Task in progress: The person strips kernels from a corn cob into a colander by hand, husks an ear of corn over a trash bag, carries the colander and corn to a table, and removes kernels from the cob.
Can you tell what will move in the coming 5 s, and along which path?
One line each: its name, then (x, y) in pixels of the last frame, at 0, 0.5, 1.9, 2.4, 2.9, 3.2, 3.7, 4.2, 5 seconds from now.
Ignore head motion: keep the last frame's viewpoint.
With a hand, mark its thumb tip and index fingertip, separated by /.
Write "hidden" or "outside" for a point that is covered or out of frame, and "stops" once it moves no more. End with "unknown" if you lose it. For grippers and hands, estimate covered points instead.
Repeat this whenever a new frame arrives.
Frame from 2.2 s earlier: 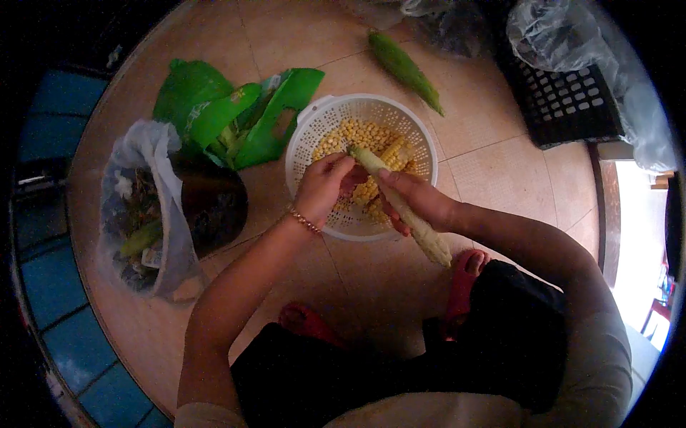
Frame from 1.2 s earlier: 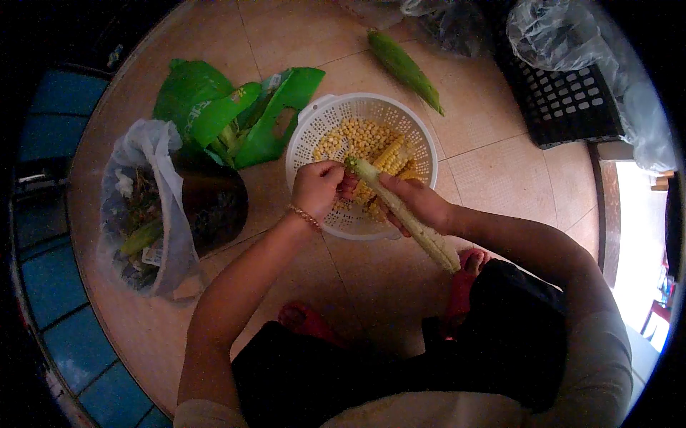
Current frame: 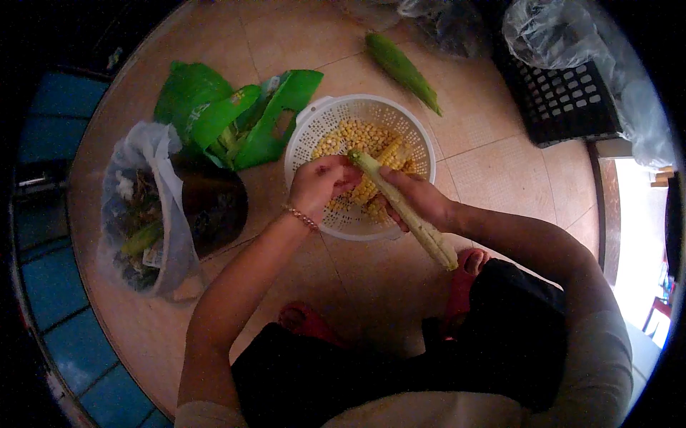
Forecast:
stripped pale corn cob: (405, 211) (404, 210) (352, 175) (97, 216) (143, 188) stops
left hand: (347, 166)/(351, 164) (343, 166)/(348, 166) (347, 237)/(355, 219) (102, 240)/(100, 225) (89, 239)/(93, 240) (111, 213)/(113, 215) (122, 201)/(116, 189) (98, 188)/(95, 170) (149, 187)/(144, 161)
right hand: (384, 168)/(385, 203) (383, 169)/(384, 204) (376, 143)/(357, 158) (375, 135)/(362, 148) (379, 138)/(379, 151) (384, 138)/(385, 149) (390, 147)/(395, 150) (424, 99)/(423, 99) (380, 131)/(375, 123)

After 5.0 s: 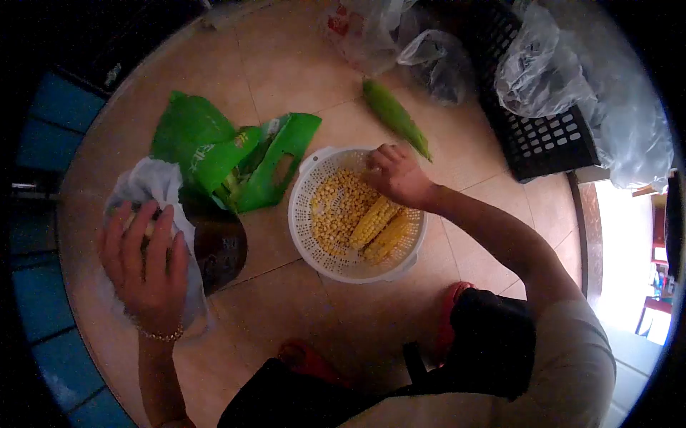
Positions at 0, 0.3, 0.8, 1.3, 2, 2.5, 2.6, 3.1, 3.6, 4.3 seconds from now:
ear of corn with green husk: (396, 116) (396, 116) (396, 116) (396, 116) (396, 116) (396, 116) (396, 116) (398, 107) (163, 214) (45, 277)
left hand: (168, 236)/(165, 211) (176, 237)/(171, 212) (274, 272)/(266, 251) (270, 241)/(267, 236) (132, 223)/(127, 213) (240, 240)/(239, 228) (253, 228)/(254, 209) (250, 244)/(250, 219) (170, 267)/(82, 176) unknown
right hand: (377, 182)/(373, 175) (371, 200)/(367, 192) (329, 219)/(324, 218) (279, 240)/(248, 230) (366, 215)/(372, 206) (395, 159)/(397, 139) (400, 134)/(411, 111) (400, 120)/(409, 125) (172, 259)/(164, 181) (30, 254)/(36, 240)

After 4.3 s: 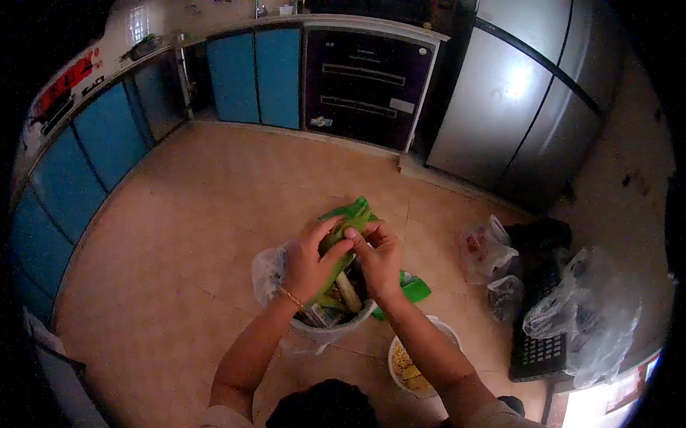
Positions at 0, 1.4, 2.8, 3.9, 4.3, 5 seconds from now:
ear of corn with green husk: (338, 248) (338, 262) (335, 238) (333, 266) (332, 261) (318, 264)
left hand: (348, 241)/(336, 223) (333, 230)/(324, 225) (323, 215)/(326, 220) (309, 177)/(316, 199) (299, 174)/(311, 205) (289, 172)/(301, 193)
right hand: (352, 232)/(357, 232) (344, 226)/(348, 221) (344, 214)/(342, 212) (331, 253)/(344, 227) (323, 264)/(336, 231) (330, 199)/(319, 216)

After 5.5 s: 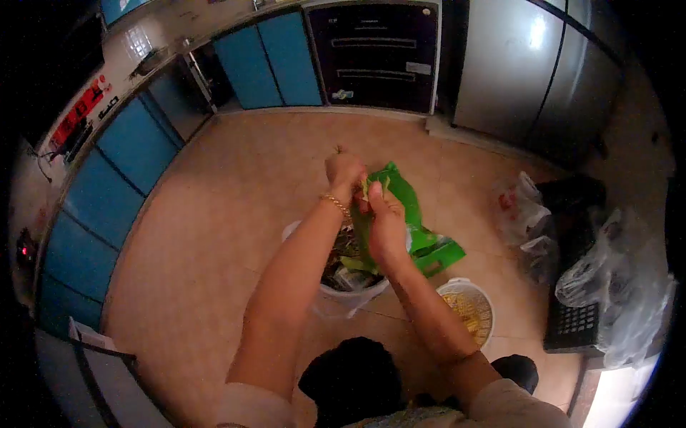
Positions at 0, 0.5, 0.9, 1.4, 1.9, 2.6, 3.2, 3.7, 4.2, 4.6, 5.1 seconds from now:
ear of corn with green husk: (362, 227) (345, 215) (343, 215) (345, 224) (347, 228) (353, 220) (350, 221) (348, 237) (347, 241) (347, 236) (341, 241)
left hand: (351, 145)/(358, 160) (320, 141)/(346, 161) (317, 152)/(349, 156) (340, 180)/(337, 201) (333, 175)/(325, 199) (317, 209)/(338, 217) (312, 217)/(355, 225) (332, 216)/(341, 215) (336, 223)/(344, 224) (337, 217)/(341, 215) (321, 210)/(334, 212)
right hand: (375, 184)/(364, 203) (391, 173)/(371, 169) (331, 182)/(332, 177) (347, 169)/(345, 178) (340, 172)/(341, 180) (367, 165)/(362, 172) (354, 174)/(352, 189) (353, 194)/(351, 212) (362, 188)/(365, 205) (361, 173)/(360, 189) (342, 202)/(351, 209)

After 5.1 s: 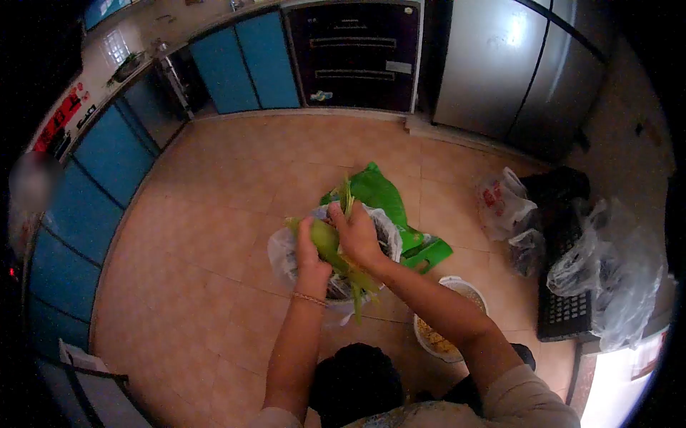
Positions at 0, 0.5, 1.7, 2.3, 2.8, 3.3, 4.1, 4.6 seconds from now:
ear of corn with green husk: (332, 248) (335, 244) (339, 255) (340, 256) (338, 251) (335, 254) (336, 266) (347, 247)
left hand: (309, 216)/(322, 217) (302, 204)/(312, 207) (302, 205)/(323, 210) (344, 244)/(352, 245) (345, 233)/(351, 237) (352, 252)/(352, 255) (343, 245)/(341, 241) (355, 222)/(355, 222)
right hand: (332, 207)/(340, 214) (338, 183)/(343, 199) (324, 213)/(336, 194) (331, 198)/(330, 218) (329, 178)/(340, 199) (315, 169)/(326, 188) (329, 200)/(331, 202) (339, 165)/(342, 181)

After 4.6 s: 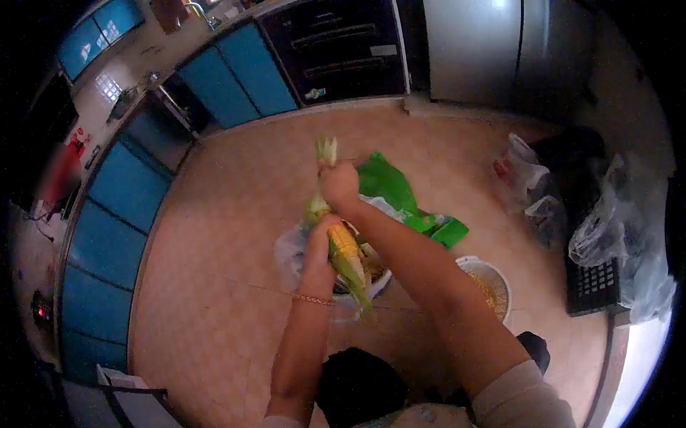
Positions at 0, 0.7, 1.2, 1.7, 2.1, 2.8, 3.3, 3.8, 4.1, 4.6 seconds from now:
stripped pale corn cob: hidden hidden (364, 241) (341, 214) (344, 220) hidden hidden hidden hidden hidden
ear of corn with green husk: (340, 242) (339, 270) (322, 266) (297, 272) (294, 270) (317, 263) (323, 251) (327, 237) (329, 235) (345, 235)
left hand: (338, 217)/(341, 217) (347, 253)/(352, 254) (333, 261)/(332, 260) (309, 265)/(309, 268) (307, 265)/(304, 261) (335, 260)/(325, 246) (341, 267)/(330, 239) (342, 261)/(311, 232) (339, 261)/(316, 233) (354, 256)/(338, 220)
right hand: (322, 162)/(330, 177) (314, 157)/(323, 170) (341, 164)/(337, 177) (329, 214)/(326, 221) (344, 252)/(350, 237) (305, 216)/(302, 212) (311, 211)/(311, 208) (321, 200)/(318, 197) (327, 199)/(325, 192) (350, 200)/(348, 201)

